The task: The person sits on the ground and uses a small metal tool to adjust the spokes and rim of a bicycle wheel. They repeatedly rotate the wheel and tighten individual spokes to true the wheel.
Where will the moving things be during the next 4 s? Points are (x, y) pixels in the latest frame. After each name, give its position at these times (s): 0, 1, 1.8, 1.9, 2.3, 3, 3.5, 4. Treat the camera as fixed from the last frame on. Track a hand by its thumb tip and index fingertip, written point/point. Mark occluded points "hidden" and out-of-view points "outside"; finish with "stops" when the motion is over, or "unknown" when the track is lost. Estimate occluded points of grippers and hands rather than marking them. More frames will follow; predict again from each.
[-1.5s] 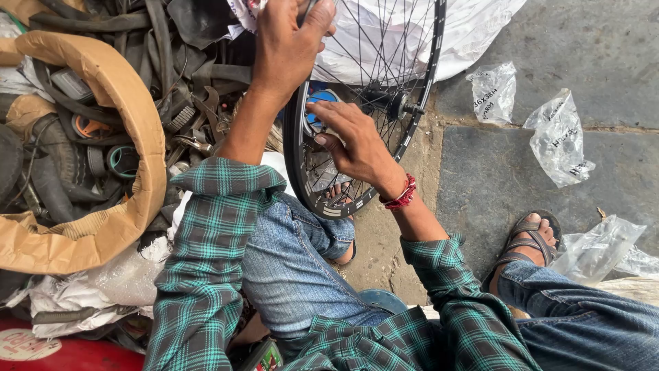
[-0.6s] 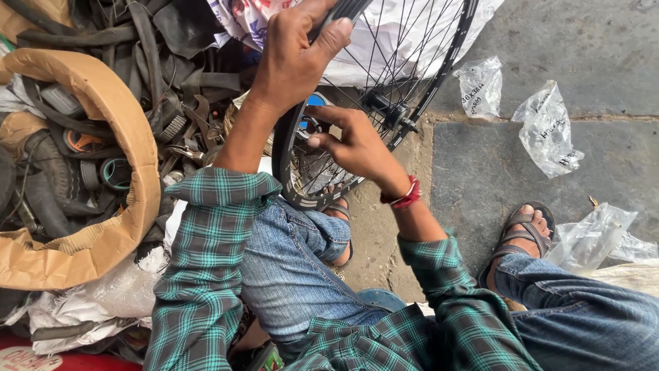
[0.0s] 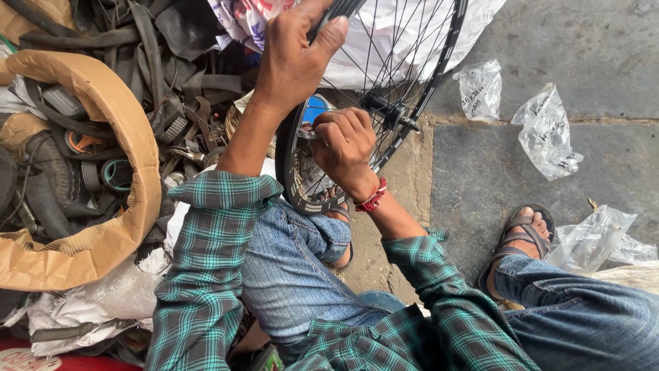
black spoked bicycle wheel: (371, 88) (362, 89) (366, 88) (366, 87) (365, 89) (362, 86) (352, 86) (355, 89)
small round metal spoke wrench: (308, 132) (311, 138) hidden hidden hidden (314, 141) (296, 165) (297, 166)
left hand: (346, 21)/(347, 4) (324, 38)/(320, 35) (324, 26)/(321, 33) (325, 23)/(322, 31) (324, 15)/(321, 29) (324, 15)/(326, 16) (317, 23)/(317, 32) (319, 24)/(318, 39)
right hand: (313, 126)/(320, 129) (314, 148)/(315, 143) (292, 158)/(278, 131) (293, 159)/(277, 132) (294, 149)/(288, 133) (301, 146)/(297, 126) (299, 184)/(283, 154) (300, 184)/(287, 153)

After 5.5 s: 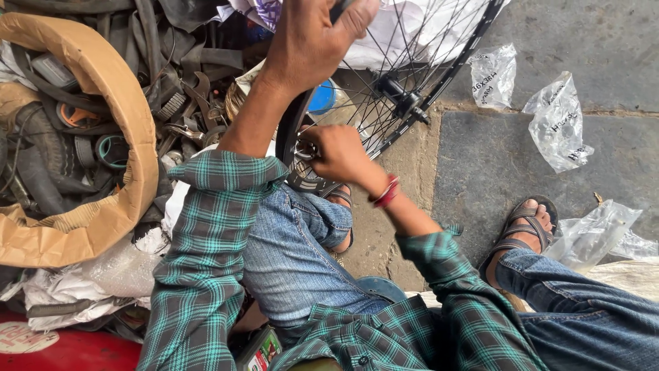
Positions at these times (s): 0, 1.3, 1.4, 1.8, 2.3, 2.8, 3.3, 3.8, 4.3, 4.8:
black spoked bicycle wheel: (385, 70) (442, 41) (448, 38) (415, 46) (583, 77) (613, 70) (538, 70) (407, 78) (407, 71) (405, 67)
small round metal spoke wrench: (306, 150) hidden hidden hidden outside outside (554, 17) (428, 29) (413, 24) (436, 28)
small clear plastic bag: hidden (360, 152) (360, 152) (360, 152) (374, 142) (397, 127) (427, 137) stops
left hand: (371, 5)/(365, 14) (424, 27)/outside (437, 11)/outside (395, 35)/outside (372, 164)/(379, 157) (403, 155)/(401, 133) (325, 3)/outside (371, 99)/(370, 40) (367, 71)/(356, 17) (370, 69)/(353, 6)
right hand: (306, 164)/(306, 144) (424, 27)/(410, 8) (441, 9)/outside (514, 5)/outside outside outside (600, 19)/outside (454, 18)/outside (410, 28)/(410, 13) (421, 40)/(420, 29)

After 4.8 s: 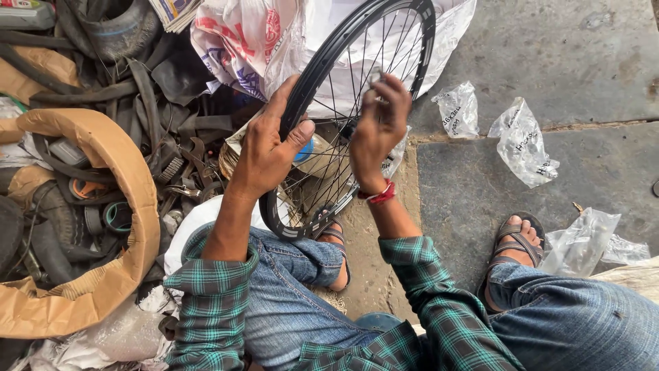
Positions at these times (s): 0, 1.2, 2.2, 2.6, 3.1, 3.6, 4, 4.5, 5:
black spoked bicycle wheel: (348, 115) (349, 115) (357, 152) (351, 154) (348, 163) (348, 155) (347, 155) (343, 158) (340, 143)
small round metal spoke wrench: (376, 79) (330, 85) (344, 121) (336, 120) (345, 120) (340, 112) (339, 111) (349, 116) (341, 119)
left hand: (317, 120)/(298, 72) (314, 126)/(296, 77) (321, 163)/(306, 114) (325, 168)/(308, 117) (335, 170)/(315, 118) (330, 160)/(310, 110) (334, 154)/(312, 103) (337, 148)/(317, 99) (336, 138)/(306, 89)
right hand: (365, 90)/(364, 81) (323, 95)/(332, 60) (331, 106)/(347, 125) (319, 110)/(317, 112) (352, 115)/(325, 102) (336, 121)/(329, 99) (340, 117)/(328, 91) (357, 109)/(351, 100) (343, 130)/(336, 113)

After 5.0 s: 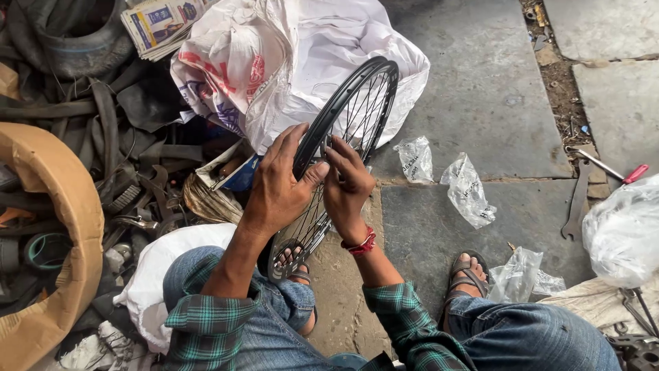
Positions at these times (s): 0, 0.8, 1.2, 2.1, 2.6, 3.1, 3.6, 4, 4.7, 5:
black spoked bicycle wheel: (332, 170) (329, 168) (337, 160) (337, 153) (332, 159) (332, 157) (331, 153) (328, 152) stops
small round metal spoke wrench: (328, 149) (340, 154) (319, 149) (312, 141) (326, 142) (305, 153) (301, 154) (296, 152) (298, 151) (294, 166)
left hand: (330, 164)/(302, 121) (333, 172)/(315, 125) (325, 171)/(306, 122) (313, 164)/(295, 119) (315, 160)/(303, 122) (289, 139)/(294, 122) (289, 134)/(294, 118) (281, 132)/(286, 116) (283, 130)/(286, 113) (277, 128)/(280, 111)
right hand: (329, 159)/(325, 144) (323, 143)/(333, 142) (313, 147)/(315, 129) (300, 143)/(314, 127) (317, 143)/(318, 135) (298, 167)/(301, 157) (292, 168)/(305, 139) (285, 168)/(294, 134) (293, 160)/(306, 134) (288, 185)/(291, 146)

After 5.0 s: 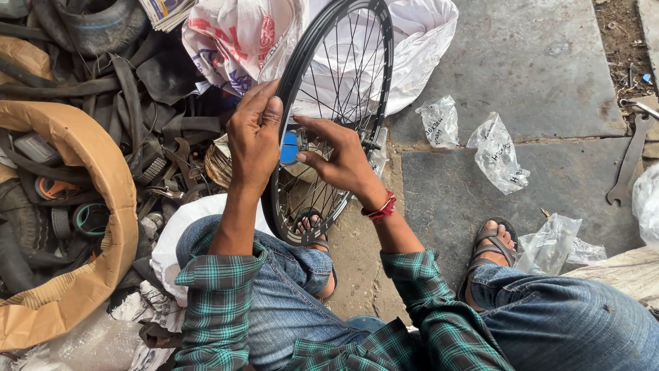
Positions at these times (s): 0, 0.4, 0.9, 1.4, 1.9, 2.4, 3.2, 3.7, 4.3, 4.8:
black spoked bicycle wheel: (331, 120) (329, 118) (333, 113) (336, 116) (326, 119) (329, 118) (320, 118) stops
small round metal spoke wrench: (300, 139) (293, 146) (293, 152) (289, 153) (281, 148) (286, 148) (278, 166) (279, 166) (275, 165) (281, 166)
left hand: (278, 98)/(281, 80) (277, 97)/(281, 80) (307, 115)/(293, 91) (302, 109)/(293, 87) (290, 102)/(279, 83) (296, 107)/(285, 84) (288, 104)/(276, 83) (285, 105)/(277, 85) (279, 103)/(270, 85) (286, 99)/(277, 84)
right hand: (295, 159)/(295, 118) (292, 159)/(286, 134) (298, 152)/(284, 145) (292, 157)/(275, 142) (272, 163)/(280, 131) (282, 154)/(293, 133) (274, 179)/(272, 150) (272, 180)/(273, 148) (269, 183)/(266, 149) (275, 168)/(283, 160)

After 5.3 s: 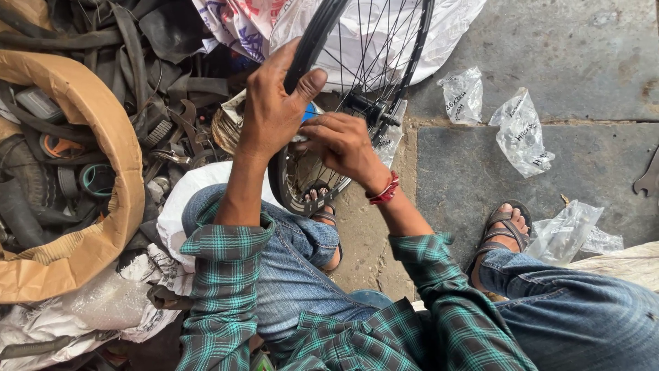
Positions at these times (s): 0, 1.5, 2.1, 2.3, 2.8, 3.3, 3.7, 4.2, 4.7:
black spoked bicycle wheel: (352, 93) (343, 92) (345, 94) (347, 96) (343, 96) stops
small round metal spoke wrench: (300, 141) (290, 149) (291, 150) (294, 152) (295, 153) (315, 152) (305, 158) (299, 162) (300, 167)
left hand: (329, 75)/(316, 39) (316, 72)/(300, 26) (315, 71)/(297, 29) (314, 70)/(296, 28) (311, 61)/(292, 28) (316, 74)/(306, 36) (319, 75)/(305, 35) (317, 76)/(307, 40) (316, 75)/(307, 43)
right hand: (304, 143)/(305, 132) (297, 169)/(288, 147) (294, 166)/(286, 134) (294, 166)/(288, 138) (297, 144)/(302, 149) (310, 156)/(315, 147) (302, 160)/(305, 149) (301, 168)/(297, 160) (299, 179)/(289, 157)

